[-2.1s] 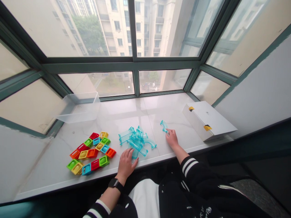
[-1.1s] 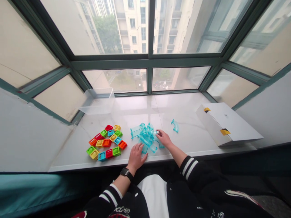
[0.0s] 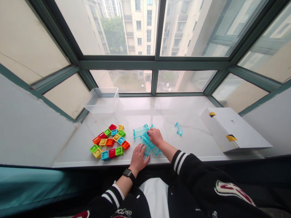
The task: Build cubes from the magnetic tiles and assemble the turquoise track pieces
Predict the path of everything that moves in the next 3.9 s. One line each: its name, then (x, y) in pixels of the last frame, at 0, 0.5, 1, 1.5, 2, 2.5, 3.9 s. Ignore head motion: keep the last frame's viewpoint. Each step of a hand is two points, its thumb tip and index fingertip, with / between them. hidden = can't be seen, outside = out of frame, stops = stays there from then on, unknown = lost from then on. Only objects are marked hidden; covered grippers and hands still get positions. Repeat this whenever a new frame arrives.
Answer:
straight turquoise track piece: (140, 131) (147, 131) (159, 144) (162, 146) (162, 143) (160, 144) (170, 131)
left hand: (148, 155)/(148, 147) (148, 155)/(148, 147) (148, 155)/(147, 147) (149, 155)/(147, 147) (150, 147)/(148, 138) (154, 145)/(156, 144) (166, 151)/(165, 144)
right hand: (148, 134)/(147, 135) (159, 133)/(158, 133) (170, 146)/(170, 147) (170, 148)/(168, 147) (168, 149)/(167, 148) (165, 150)/(163, 150) (176, 141)/(172, 140)

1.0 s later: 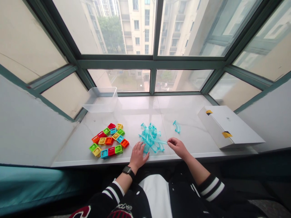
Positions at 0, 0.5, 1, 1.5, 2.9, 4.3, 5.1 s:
straight turquoise track piece: (157, 141) (161, 143) (161, 140) (158, 141) (168, 129) (166, 126) (166, 126)
left hand: (147, 152)/(146, 145) (148, 153)/(146, 144) (149, 143)/(147, 136) (152, 141)/(155, 141) (164, 148)/(164, 141) (173, 135)/(168, 132) (172, 136)/(166, 132)
right hand: (168, 143)/(168, 144) (169, 145)/(167, 144) (167, 146)/(165, 145) (163, 147)/(161, 147) (174, 138)/(171, 137) (169, 136)/(166, 133) (170, 134)/(169, 130)

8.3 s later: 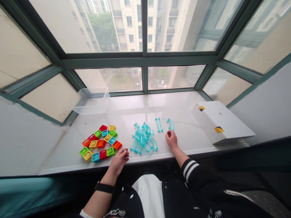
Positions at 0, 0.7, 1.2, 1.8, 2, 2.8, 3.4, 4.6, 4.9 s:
straight turquoise track piece: hidden (140, 134) (140, 134) (141, 133) (142, 133) (153, 129) (148, 140) (150, 138) (154, 135)
left hand: (127, 150)/(127, 150) (130, 152)/(128, 148) (130, 153)/(129, 149) (130, 153)/(129, 149) (130, 153)/(129, 149) (129, 146)/(128, 141) (136, 141)/(137, 137) (139, 142)/(138, 135) (155, 150)/(155, 142)
right hand: (167, 134)/(167, 134) (145, 143)/(142, 139) (147, 140)/(142, 137) (147, 137)/(149, 136) (148, 136)/(150, 135) (164, 139)/(164, 137) (160, 147)/(159, 145) (159, 146)/(156, 146) (161, 143)/(158, 140)

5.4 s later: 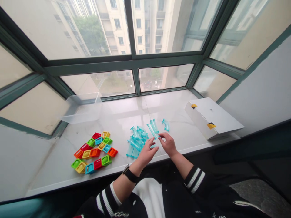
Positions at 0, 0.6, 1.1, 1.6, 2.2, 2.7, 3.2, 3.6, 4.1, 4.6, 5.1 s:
straight turquoise track piece: (152, 131) (154, 125) stops
left hand: (159, 146)/(156, 138) (161, 137)/(155, 130) (161, 136)/(155, 131) (161, 136)/(155, 131) (161, 136)/(155, 131) (160, 137)/(154, 131) (161, 137)/(154, 131) (161, 137)/(155, 131) (139, 140)/(138, 133) (125, 153)/(123, 149) (128, 157)/(126, 152)
right hand: (160, 137)/(159, 135) (160, 131)/(157, 128) (159, 131)/(156, 129) (159, 131)/(156, 130) (159, 131)/(156, 130) (159, 131)/(156, 130) (158, 132)/(156, 130) (158, 132)/(156, 129) (160, 136)/(160, 130) (161, 137)/(160, 131) (158, 147)/(157, 142)

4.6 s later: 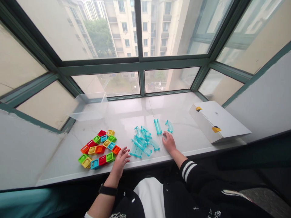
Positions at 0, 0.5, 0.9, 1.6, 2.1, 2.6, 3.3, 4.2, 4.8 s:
wavy turquoise track piece: (141, 147) (141, 147) (141, 147) (141, 147) (140, 144) (139, 140) (144, 135) (170, 126) (182, 126)
left hand: (128, 151)/(127, 147) (132, 155)/(129, 151) stops
right hand: (164, 138)/(163, 132) (161, 148)/(160, 143) (160, 150)/(158, 146) (142, 151)/(141, 143) (144, 148)/(142, 142) (143, 143)/(145, 141) (155, 137)/(152, 138) (177, 137)/(178, 136) (184, 133)/(184, 132)

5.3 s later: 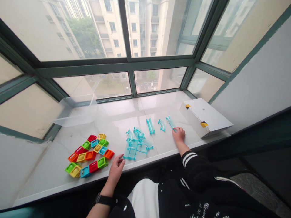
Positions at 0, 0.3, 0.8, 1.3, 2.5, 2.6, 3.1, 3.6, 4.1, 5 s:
right hand: (173, 130)/(173, 129) (173, 130)/(173, 129) (173, 130)/(173, 129) (173, 130)/(173, 129) (176, 132)/(178, 129) (178, 133)/(180, 131) (149, 151)/(148, 145) (141, 144)/(139, 141) (139, 143)/(136, 140) (146, 137)/(143, 139)

